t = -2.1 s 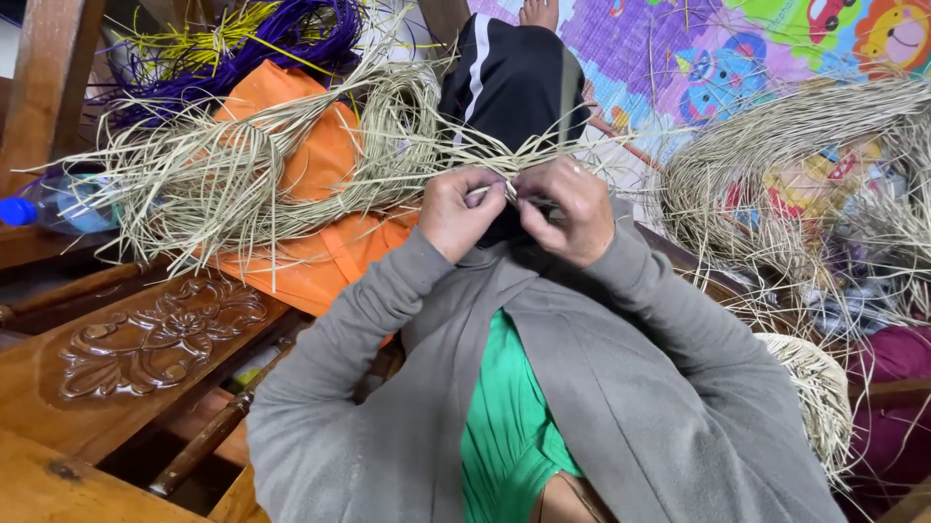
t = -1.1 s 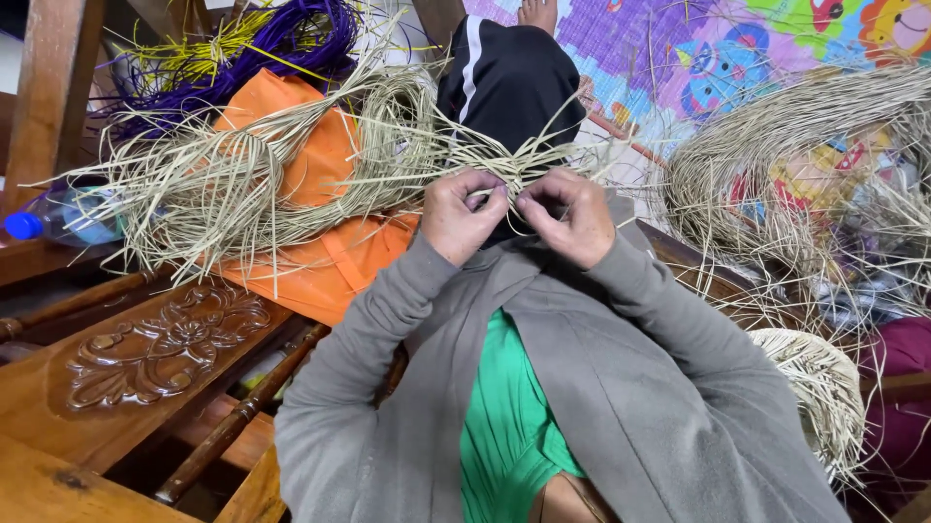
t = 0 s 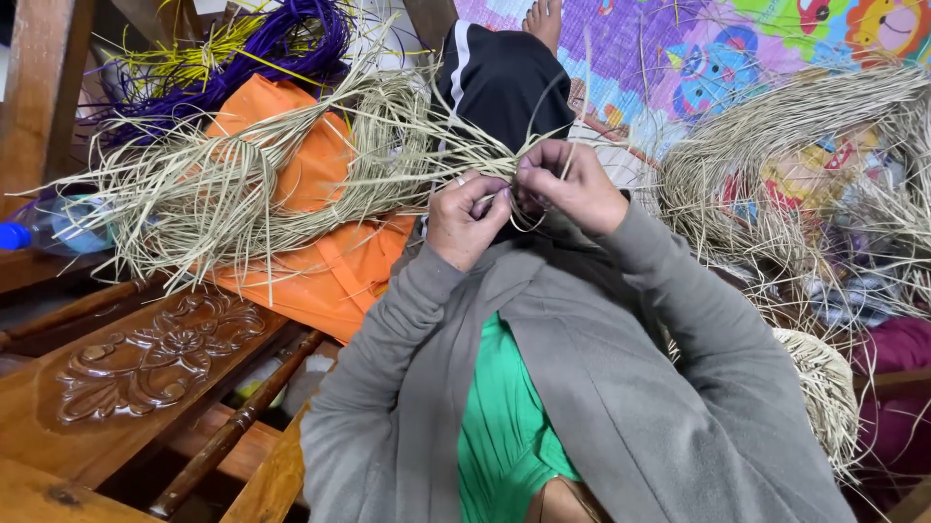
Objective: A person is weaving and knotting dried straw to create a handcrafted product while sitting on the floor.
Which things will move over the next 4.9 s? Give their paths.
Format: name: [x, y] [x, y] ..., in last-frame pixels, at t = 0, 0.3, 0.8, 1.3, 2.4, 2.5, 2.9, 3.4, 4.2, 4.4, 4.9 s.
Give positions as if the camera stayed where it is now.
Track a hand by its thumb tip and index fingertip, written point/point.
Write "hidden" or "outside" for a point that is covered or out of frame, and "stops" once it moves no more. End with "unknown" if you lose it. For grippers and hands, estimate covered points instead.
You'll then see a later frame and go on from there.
small woven straw piece: [511, 173] [501, 173] [490, 170] [496, 170] [501, 172] [502, 172] [501, 168] [497, 172] [495, 173] [496, 173] [492, 165]
left hand: [507, 190]/[507, 188] [500, 193]/[497, 189] [498, 194]/[497, 191] [485, 187]/[487, 180] [492, 185]/[492, 190] [492, 184]/[492, 187] [493, 187]/[491, 188] [486, 184]/[483, 183] [490, 187]/[485, 190] [492, 185]/[484, 183] [489, 182]/[491, 177]
right hand: [521, 178]/[521, 181] [512, 184]/[513, 185] [493, 180]/[488, 171] [494, 208]/[500, 206] [503, 213]/[509, 209] [509, 210]/[515, 204] [515, 178]/[513, 174] [512, 204]/[520, 197] [845, 192]/[817, 227] [526, 197]/[523, 191] [498, 179]/[496, 165]

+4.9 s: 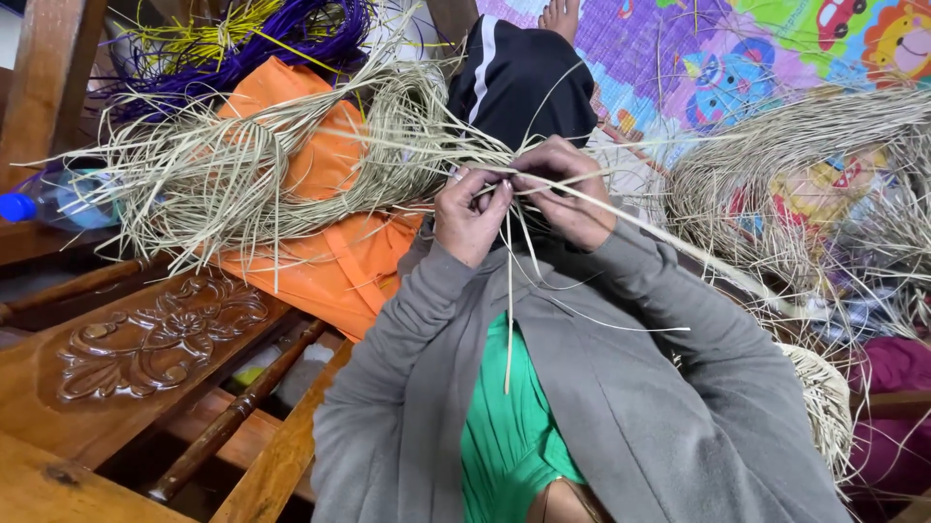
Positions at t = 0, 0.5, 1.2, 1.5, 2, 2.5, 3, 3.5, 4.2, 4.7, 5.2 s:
small woven straw piece: [509, 167] [506, 171] [520, 188] [524, 184] [525, 178] [523, 181] [518, 178] [507, 176] [512, 176] [516, 179] [524, 180]
left hand: [505, 184]/[508, 179] [509, 182]/[505, 189] [497, 203]/[507, 193] [499, 192]/[512, 180] [517, 199]/[516, 196] [513, 196]/[510, 196] [512, 197]/[507, 195] [514, 205]/[514, 200] [519, 199]/[517, 199] [511, 202]/[516, 193] [513, 204]/[520, 194]
right hand: [515, 182]/[514, 167] [552, 184]/[543, 219] [655, 366]/[620, 349] [538, 218]/[553, 204] [530, 201]/[536, 202] [580, 207]/[582, 208] [532, 195]/[528, 176] [512, 187]/[515, 181] [526, 202]/[519, 174] [527, 205]/[527, 200] [529, 211]/[529, 203]

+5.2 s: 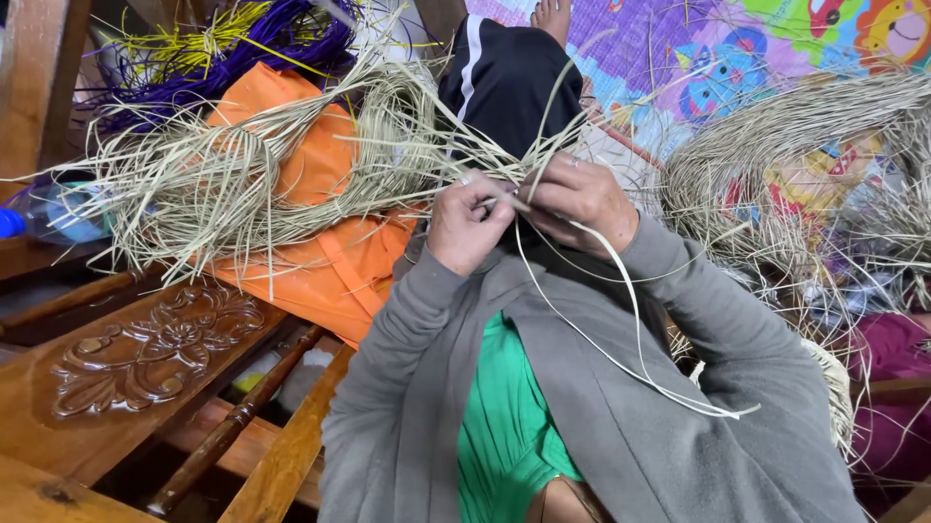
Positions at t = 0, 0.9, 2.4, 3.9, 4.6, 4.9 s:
small woven straw piece: [516, 177] [506, 172] [512, 187] stops
left hand: [505, 201]/[513, 192] [504, 197]/[502, 199] [507, 209]/[505, 205] [492, 180]/[494, 195] [433, 171]/[437, 176] [493, 195]/[495, 200]
right hand: [521, 208]/[522, 200] [510, 184]/[519, 176] [516, 195]/[512, 190] [535, 244]/[541, 226] [556, 228]/[562, 229] [555, 230]/[557, 232]

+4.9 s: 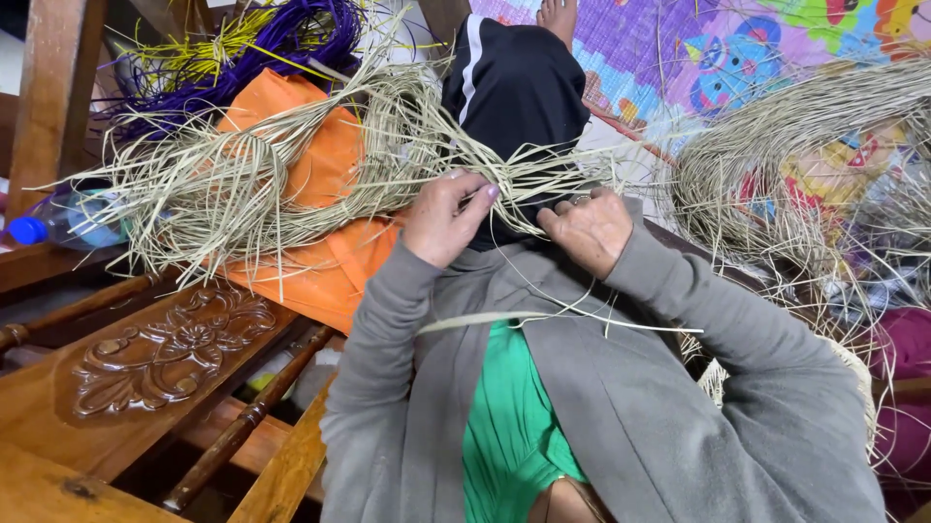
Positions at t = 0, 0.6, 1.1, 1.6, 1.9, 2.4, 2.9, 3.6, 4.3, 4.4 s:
small woven straw piece: [508, 187] [515, 183] [497, 176] [488, 180] [487, 180] [503, 174] [505, 172] [506, 191] stops
left hand: [491, 192]/[494, 197] [513, 197]/[502, 199] [498, 193]/[490, 198] [480, 190]/[477, 191] [481, 190]/[474, 179] [509, 196]/[504, 190] [502, 190]/[502, 189] [484, 204]/[491, 196] [446, 191]/[449, 185] [415, 183]/[420, 179]
right hand: [556, 226]/[559, 228] [642, 219]/[637, 144] [514, 234]/[504, 209] [505, 235]/[497, 212] [511, 263]/[500, 221] [505, 204]/[499, 175] [489, 217]/[501, 223] [556, 279]/[528, 251] [512, 213]/[520, 216] [512, 213]/[519, 218]

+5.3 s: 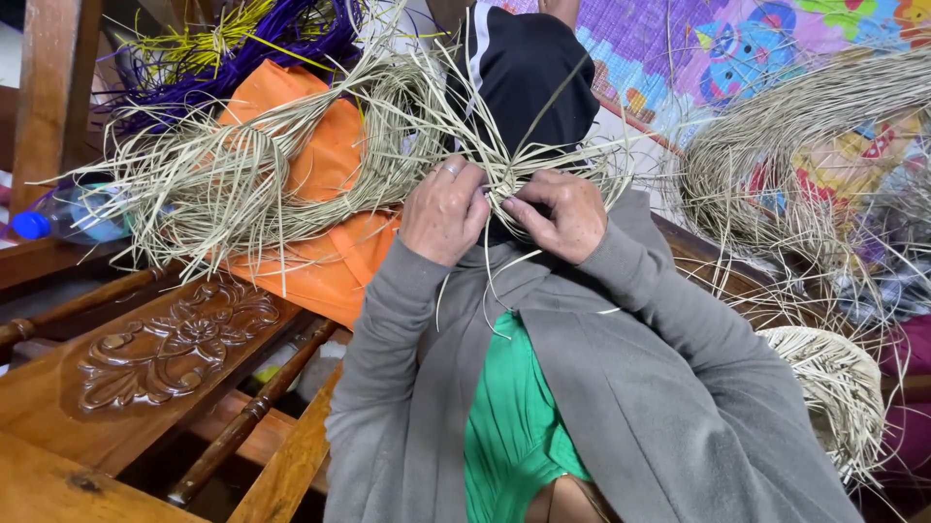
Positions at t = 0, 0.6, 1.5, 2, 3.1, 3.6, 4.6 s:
right hand: [511, 203]/[521, 210] [526, 193]/[531, 205] [501, 182]/[495, 167] [514, 189]/[506, 194] [512, 202]/[510, 199] [509, 165]/[507, 167] [539, 261]/[541, 294]

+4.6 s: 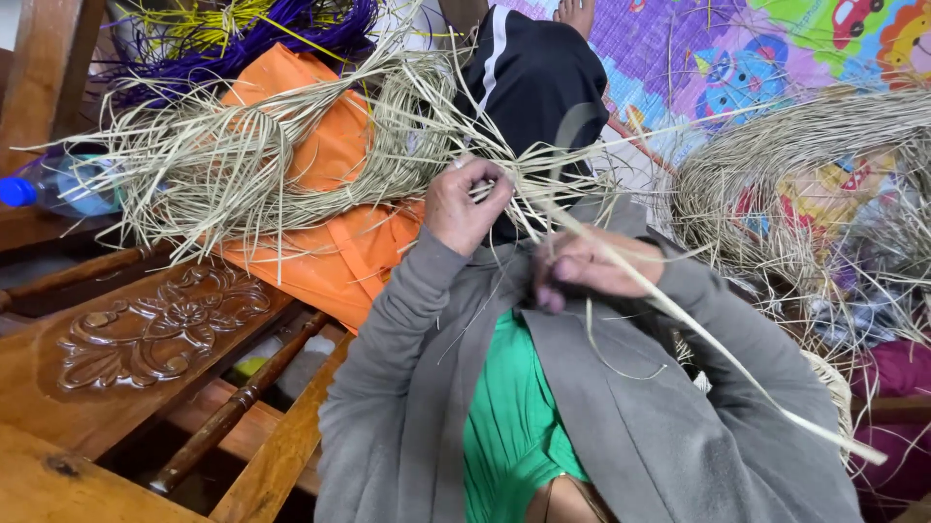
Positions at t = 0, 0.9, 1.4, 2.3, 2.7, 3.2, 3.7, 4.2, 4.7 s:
small woven straw piece: [516, 180] [478, 176] [484, 200] [490, 211] stops
looped bundle of pale straw: [390, 170] [390, 170] [390, 170] [378, 141] [411, 98] [355, 109] [358, 128] [353, 127] [348, 126]
left hand: [507, 182]/[504, 183] [476, 178]/[466, 183] [472, 182]/[462, 189] [347, 109]/[323, 124] [406, 92]/[389, 70] [350, 110]/[324, 75] [342, 132]/[335, 100] [337, 170]/[329, 111] [315, 140]/[320, 125]
right hand: [555, 267]/[551, 301] [533, 183]/[503, 125] [537, 184]/[534, 184] [683, 105]/[656, 71] [505, 16]/outside [416, 16]/[409, 19] [408, 89]/[386, 85] [410, 119]/[394, 98] [410, 121]/[391, 91]

